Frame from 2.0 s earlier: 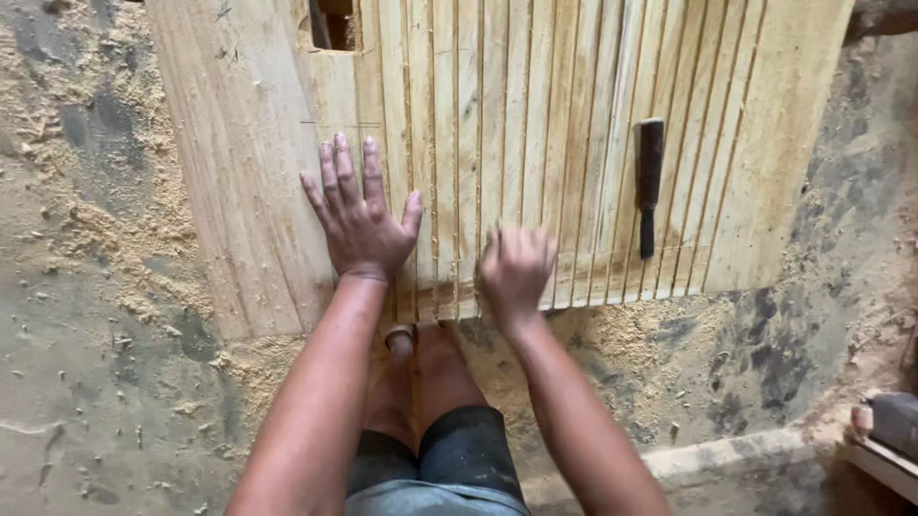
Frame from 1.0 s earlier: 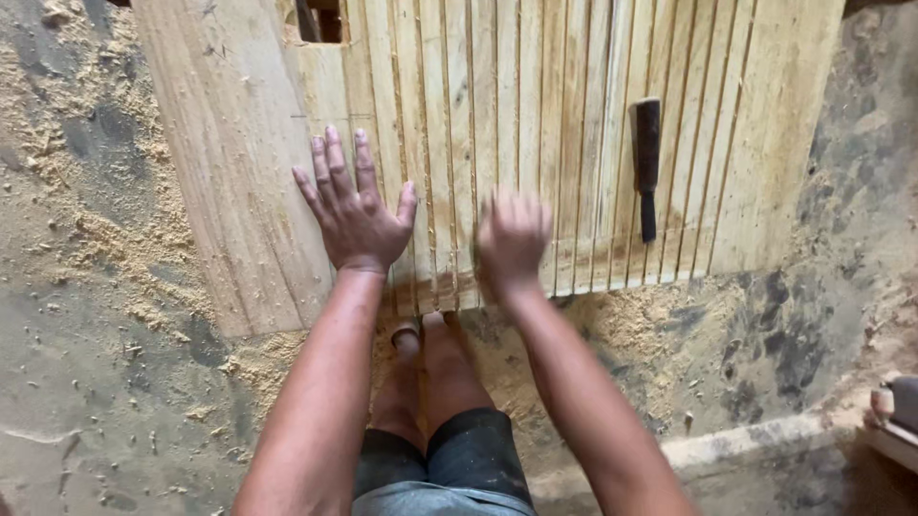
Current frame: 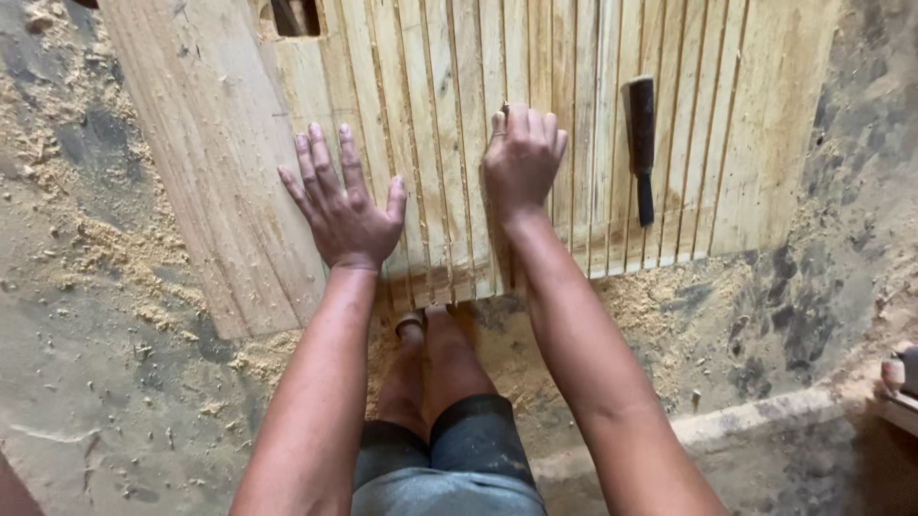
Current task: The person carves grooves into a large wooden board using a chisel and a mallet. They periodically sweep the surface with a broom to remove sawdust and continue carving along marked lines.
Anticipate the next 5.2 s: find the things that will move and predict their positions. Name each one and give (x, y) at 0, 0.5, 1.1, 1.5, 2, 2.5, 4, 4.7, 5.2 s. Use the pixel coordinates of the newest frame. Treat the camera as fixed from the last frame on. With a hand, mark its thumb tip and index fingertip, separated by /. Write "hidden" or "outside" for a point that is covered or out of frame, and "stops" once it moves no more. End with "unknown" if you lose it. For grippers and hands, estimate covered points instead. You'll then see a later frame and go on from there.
folded maroon sandpaper: (505, 112) (501, 33) outside outside hidden hidden hidden (509, 110) (504, 45)
left hand: (393, 182)/(339, 132) (392, 180)/(336, 128) (389, 173)/(332, 119) (390, 180)/(337, 124) (384, 180)/(334, 123) (381, 178)/(329, 120) (389, 173)/(339, 115) stops
right hand: (501, 124)/(499, 134) (497, 38)/(499, 49) outside outside outside outside outside (505, 116)/(503, 118) (505, 20)/(503, 39)

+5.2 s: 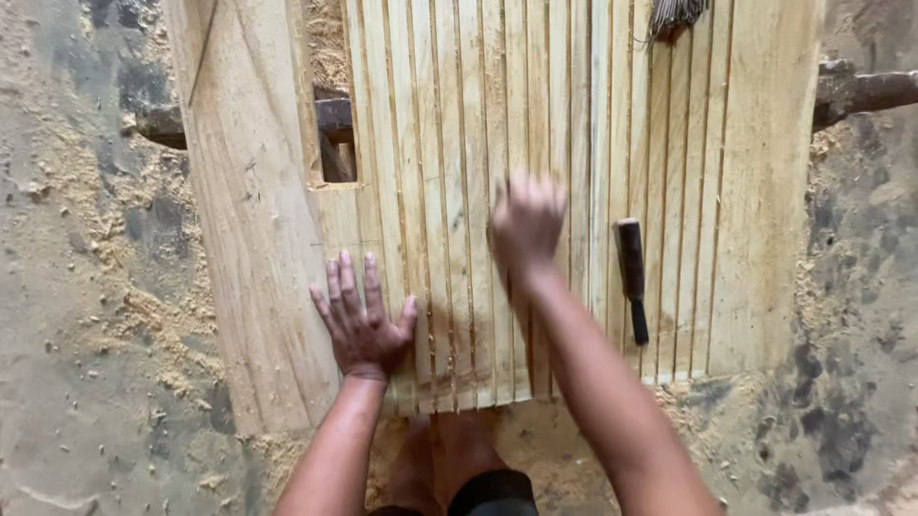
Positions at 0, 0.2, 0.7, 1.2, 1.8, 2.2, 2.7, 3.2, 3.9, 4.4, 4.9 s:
chisel with dark wooden handle: (633, 280) (633, 280) (633, 280) (633, 280) (633, 280) (633, 280) (691, 325) (555, 448) (560, 437) (556, 433) (549, 427)
folded maroon sandpaper: (506, 188) (513, 200) (539, 319) (538, 234) (540, 304) (612, 336) stops
left hand: (409, 289)/(365, 248) (408, 285)/(366, 244) (418, 294)/(368, 255) (427, 296)/(376, 262) (424, 299)/(377, 265) (431, 291)/(385, 259) (434, 326)/(410, 307) (556, 403)/(576, 415) (559, 419)/(542, 407) (547, 418)/(531, 394) (562, 434)/(533, 385)
right hand: (506, 172)/(505, 184) (513, 191)/(505, 203) (529, 314)/(529, 322) (508, 223)/(509, 227) (529, 270)/(524, 277) (628, 248)/(684, 243) (676, 313)/(675, 312) (578, 480)/(571, 473) (565, 462)/(568, 431) (555, 461)/(562, 425) (553, 456)/(557, 426)

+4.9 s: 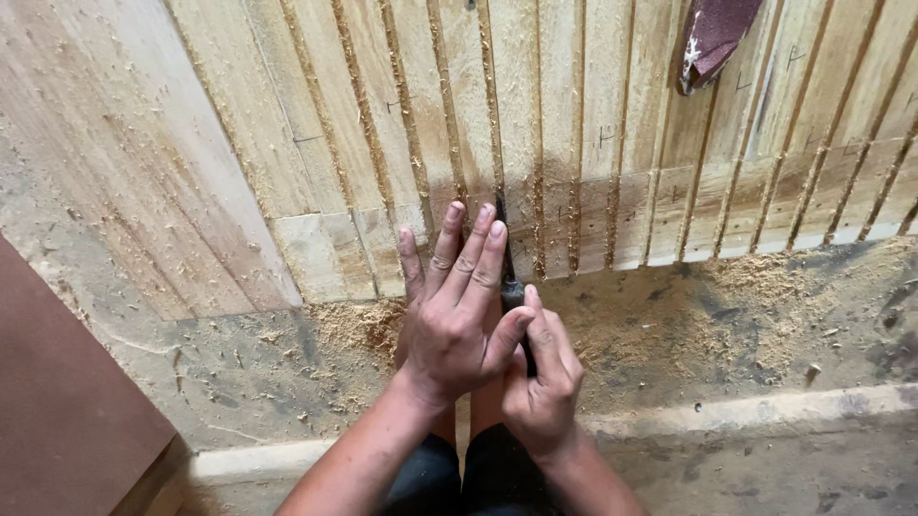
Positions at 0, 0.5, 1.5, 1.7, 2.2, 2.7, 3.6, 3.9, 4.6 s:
chisel with dark wooden handle: (514, 294) (507, 292) (502, 289) (500, 280) (522, 301) (590, 304) (616, 299) (618, 297) (602, 288)
left hand: (533, 307)/(494, 224) (531, 311)/(494, 228) (518, 301)/(484, 225) (518, 302)/(484, 226) (471, 285)/(458, 232) (520, 356)/(530, 328) (544, 360)/(542, 343) (533, 354)/(542, 335) (521, 343)/(530, 325)
right hand: (517, 338)/(529, 293) (510, 328)/(521, 293) (506, 322)/(516, 287) (503, 317)/(516, 280) (530, 354)/(551, 297) (553, 377)/(578, 289) (577, 385)/(585, 281) (577, 382)/(584, 277) (569, 372)/(577, 276)

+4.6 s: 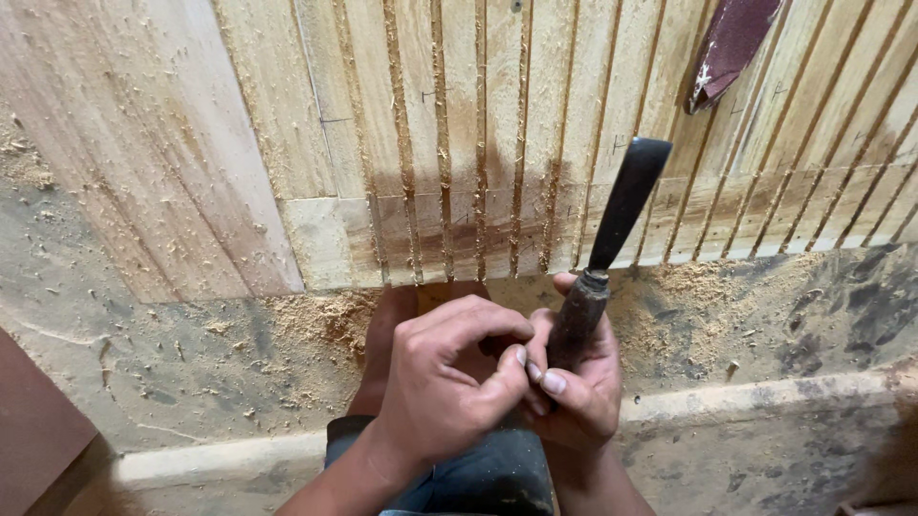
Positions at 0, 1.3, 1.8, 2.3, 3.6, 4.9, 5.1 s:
chisel with dark wooden handle: (590, 290) hidden outside outside outside outside outside
left hand: (512, 348)/(521, 329) outside outside outside outside outside outside

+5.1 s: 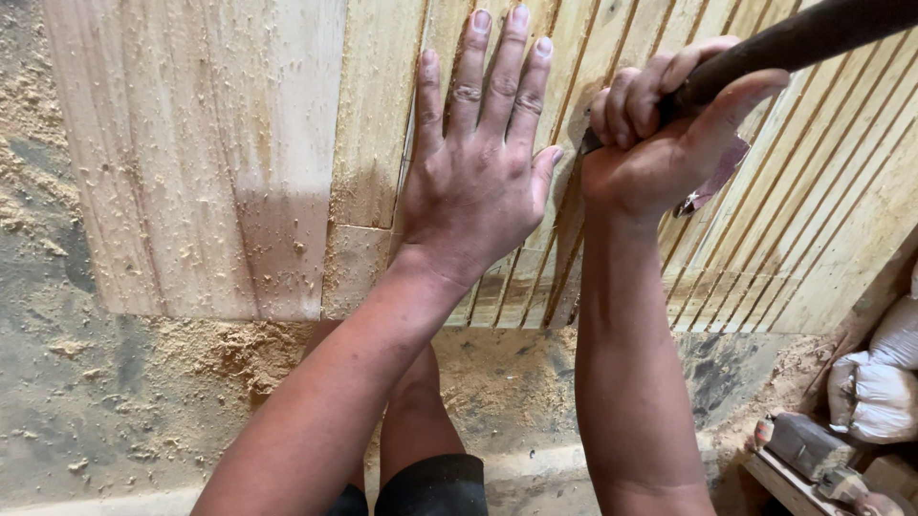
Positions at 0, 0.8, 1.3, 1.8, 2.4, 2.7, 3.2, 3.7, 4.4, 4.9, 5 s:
chisel with dark wooden handle: (732, 67) (716, 111) (711, 132) (703, 148) (692, 164) (690, 171) (686, 179) (682, 196) (686, 226) (694, 254) (691, 260)
right hand: (775, 99)/(680, 83) (752, 146)/(664, 125) (741, 171)/(657, 149) (732, 182)/(646, 164) (714, 199)/(630, 179) (709, 204)/(623, 182) (696, 211)/(622, 195) (691, 233)/(618, 208) (682, 266)/(606, 241) (685, 290)/(602, 258) (694, 293)/(608, 262)

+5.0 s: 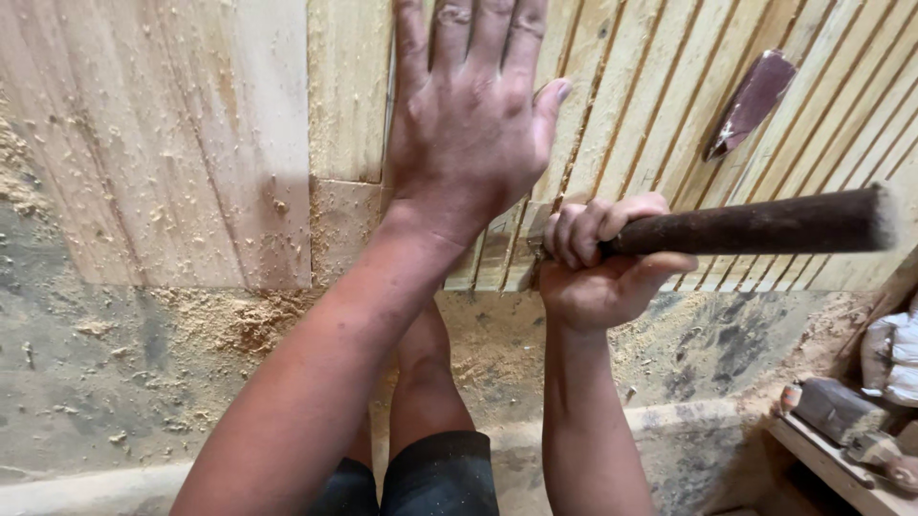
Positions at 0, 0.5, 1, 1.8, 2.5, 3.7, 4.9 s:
chisel with dark wooden handle: (696, 234) (843, 319) outside outside (807, 116) outside outside
folded maroon sandpaper: (750, 103) (750, 103) (750, 103) (750, 103) (750, 103) (750, 103) (563, 257)
left hand: (562, 79)/outside (576, 94)/outside (618, 105)/outside (608, 65)/outside (594, 61)/outside (612, 50)/outside (620, 63)/outside
right hand: (698, 269)/(607, 235) (824, 343)/(740, 296) (917, 296)/(838, 251) outside (791, 166)/(684, 129) outside (625, 303)/(634, 303)

